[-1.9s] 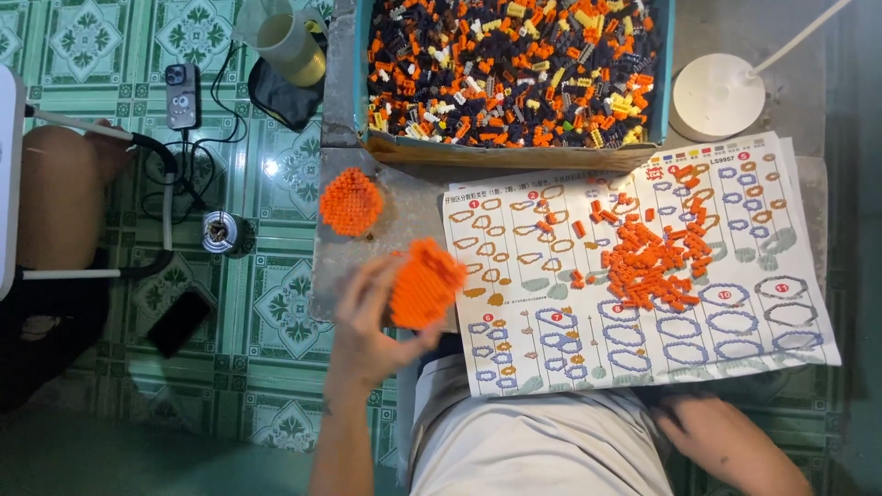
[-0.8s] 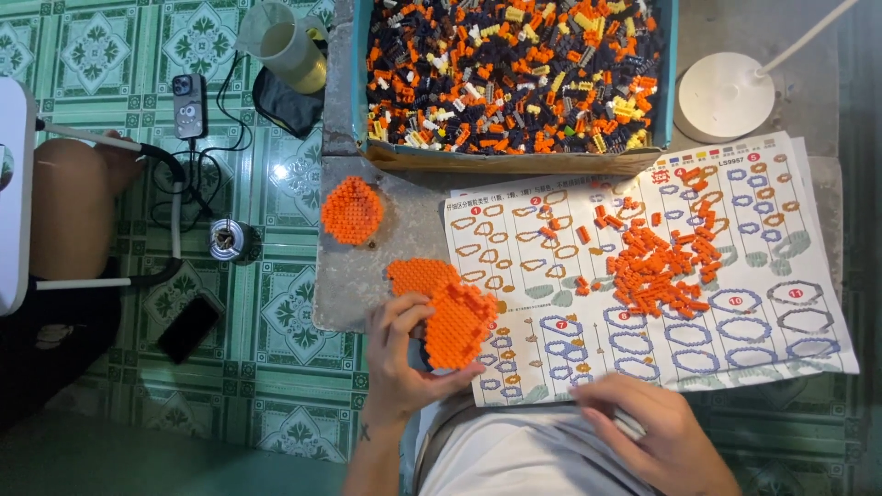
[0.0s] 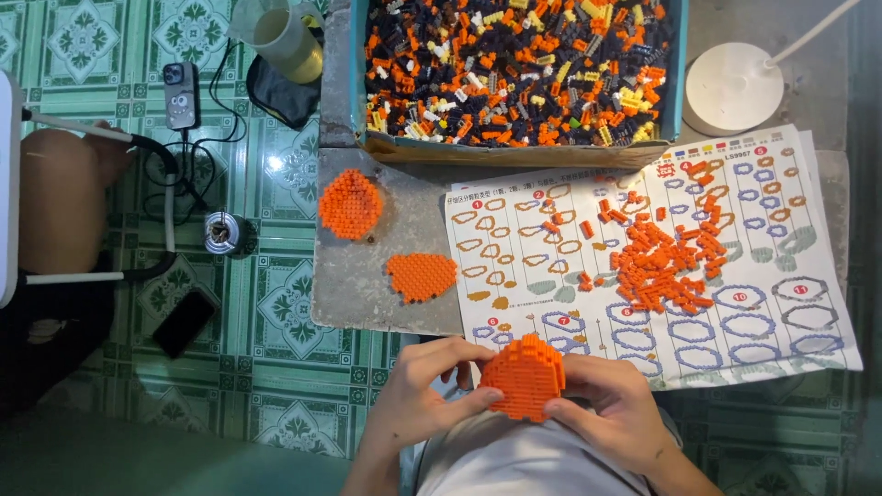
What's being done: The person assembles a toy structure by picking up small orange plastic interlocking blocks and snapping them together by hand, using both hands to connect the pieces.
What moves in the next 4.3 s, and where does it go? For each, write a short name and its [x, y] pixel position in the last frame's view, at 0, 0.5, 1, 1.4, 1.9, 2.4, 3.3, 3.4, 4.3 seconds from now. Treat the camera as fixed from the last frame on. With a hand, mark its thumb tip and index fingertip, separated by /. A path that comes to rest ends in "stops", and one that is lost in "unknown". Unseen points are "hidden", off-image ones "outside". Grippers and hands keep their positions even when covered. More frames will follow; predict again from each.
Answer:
large hollow orange block assembly: [524, 378] [526, 377] [532, 384] [555, 403] [543, 403] [537, 399] [540, 396] [542, 394] [528, 385]
left hand: [496, 397]/[493, 360] [490, 391]/[493, 357] [506, 421]/[503, 339] [524, 432]/[508, 386] [500, 423]/[505, 387] [492, 419]/[499, 386] [500, 407]/[506, 374] [496, 399]/[507, 368] [493, 407]/[499, 364]
right hand: [547, 411]/[538, 381] [558, 399]/[542, 373] [572, 407]/[546, 344] [574, 435]/[579, 372] [564, 438]/[562, 364] [565, 432]/[552, 387] [561, 428]/[551, 387] [560, 427]/[551, 392] [549, 424]/[544, 397]

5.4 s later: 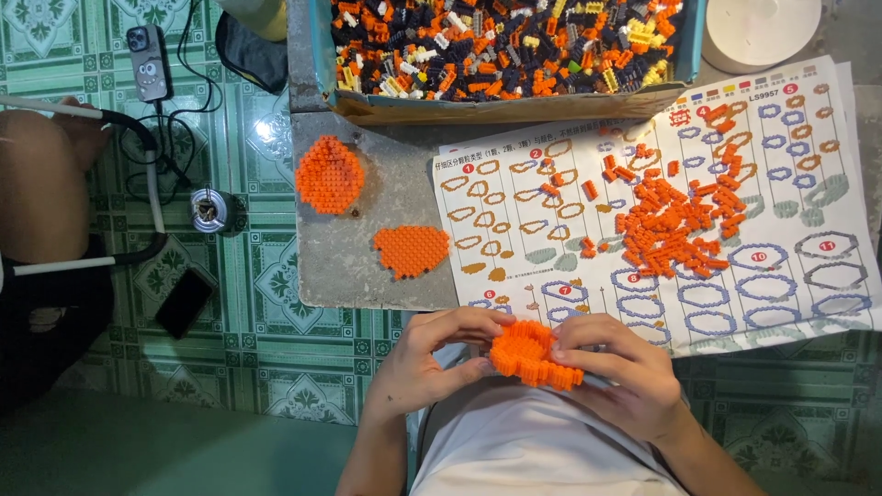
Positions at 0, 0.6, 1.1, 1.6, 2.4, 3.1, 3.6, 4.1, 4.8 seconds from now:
large hollow orange block assembly: [532, 354] [528, 348] [520, 345] [520, 347] [523, 352] [461, 267] [312, 167] [310, 163] [320, 158]
left hand: [492, 372]/[498, 334] [489, 370]/[500, 331] [472, 373]/[489, 322] [483, 374]/[492, 322] [488, 374]/[491, 330] [427, 310]/[430, 270] [300, 213]/[273, 183] [314, 221]/[274, 164] [290, 233]/[293, 206]
right hand: [553, 390]/[555, 358] [553, 391]/[551, 368] [548, 386]/[538, 372] [549, 385]/[536, 372] [547, 386]/[548, 358] [546, 376]/[541, 360] [557, 357]/[545, 346] [587, 355]/[576, 348] [860, 230]/outside

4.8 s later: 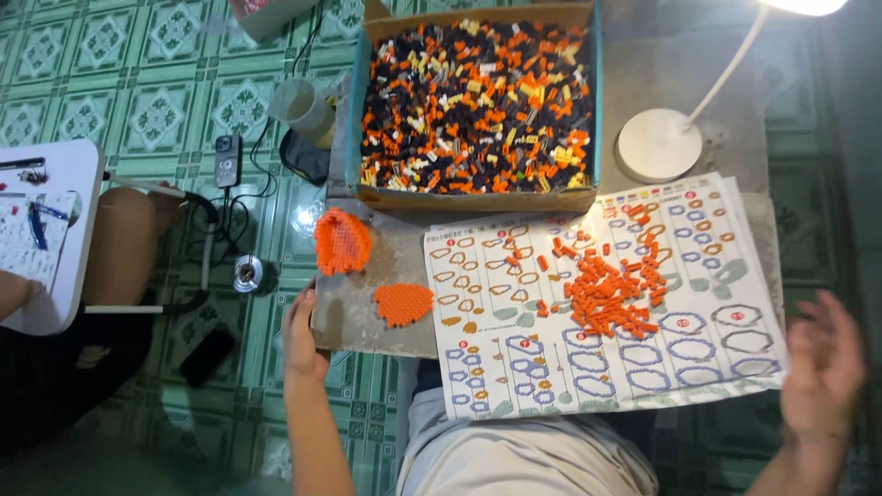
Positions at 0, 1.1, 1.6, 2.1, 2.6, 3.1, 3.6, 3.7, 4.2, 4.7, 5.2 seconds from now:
left hand: [312, 300]/[319, 278] [341, 293]/[338, 278] [344, 294]/[340, 276] [343, 295]/[339, 278] [343, 294]/[339, 277] [344, 293]/[343, 277] [375, 363]/[384, 355] [395, 370]/[390, 357] [413, 364]/[377, 354] [418, 359]/[382, 347] [336, 341]/[347, 323]
right hand: [814, 333]/[828, 300] [776, 289]/[764, 252] [787, 294]/[776, 254] [786, 303]/[775, 257] [786, 303]/[771, 265] [789, 300]/[784, 261] [702, 434]/[711, 411] unknown

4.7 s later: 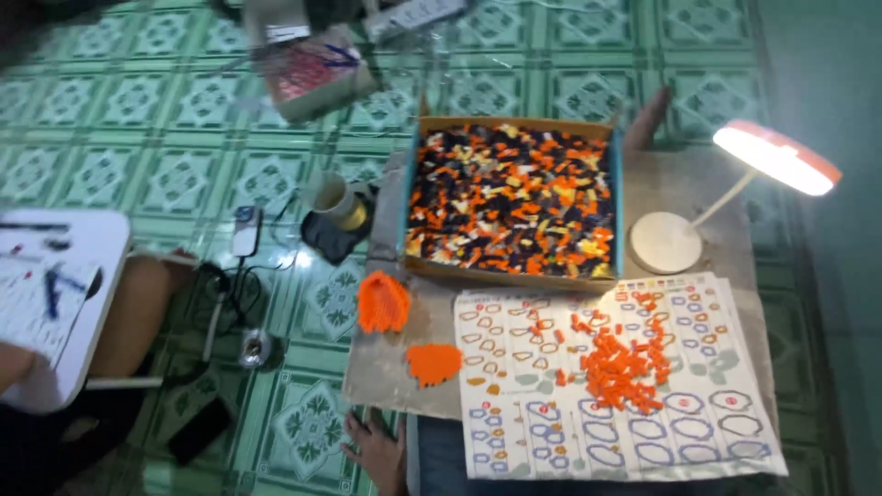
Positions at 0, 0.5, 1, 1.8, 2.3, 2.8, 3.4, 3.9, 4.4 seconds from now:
left hand: [406, 421]/[371, 408] [327, 400]/[338, 380] [402, 360]/[396, 342] [342, 362]/[337, 348] [349, 361]/[342, 346] [349, 359]/[338, 338] [349, 355]/[345, 331] [348, 342]/[354, 368] [347, 355]/[349, 372]
right hand: [403, 418]/[366, 407] [793, 478]/[786, 459] [634, 399]/[628, 354] [602, 401]/[591, 343] [609, 401]/[591, 345] stops

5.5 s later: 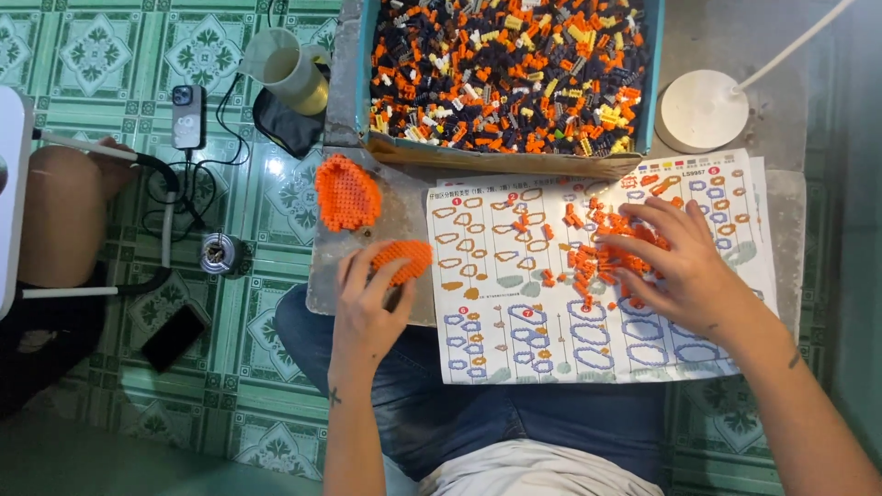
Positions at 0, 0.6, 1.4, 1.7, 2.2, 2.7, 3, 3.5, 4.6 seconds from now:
left hand: [411, 286]/[408, 263] [495, 303]/[499, 292] [546, 283]/[557, 286] [552, 303]/[561, 287] [551, 303]/[566, 271] [383, 287]/[384, 263] [388, 293]/[363, 246] [388, 284]/[359, 257] [385, 294]/[364, 258]
right hand: [621, 280]/[604, 243] [607, 316]/[601, 290] [588, 290]/[595, 287] [597, 299]/[601, 286] [608, 303]/[603, 280] [602, 296]/[597, 282] [605, 299]/[596, 284] [611, 303]/[605, 279] [608, 307]/[601, 286]

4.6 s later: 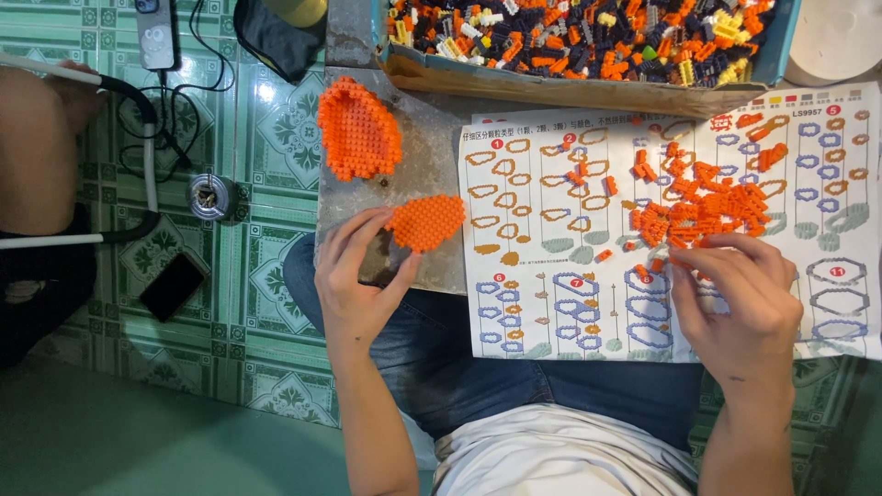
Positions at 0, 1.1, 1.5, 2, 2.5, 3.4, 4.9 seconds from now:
left hand: [414, 259]/[387, 217] [416, 261]/[393, 219] [417, 262]/[393, 219] [413, 264]/[396, 221] [413, 264]/[395, 217] [409, 251]/[385, 213] [564, 197]/[573, 178]

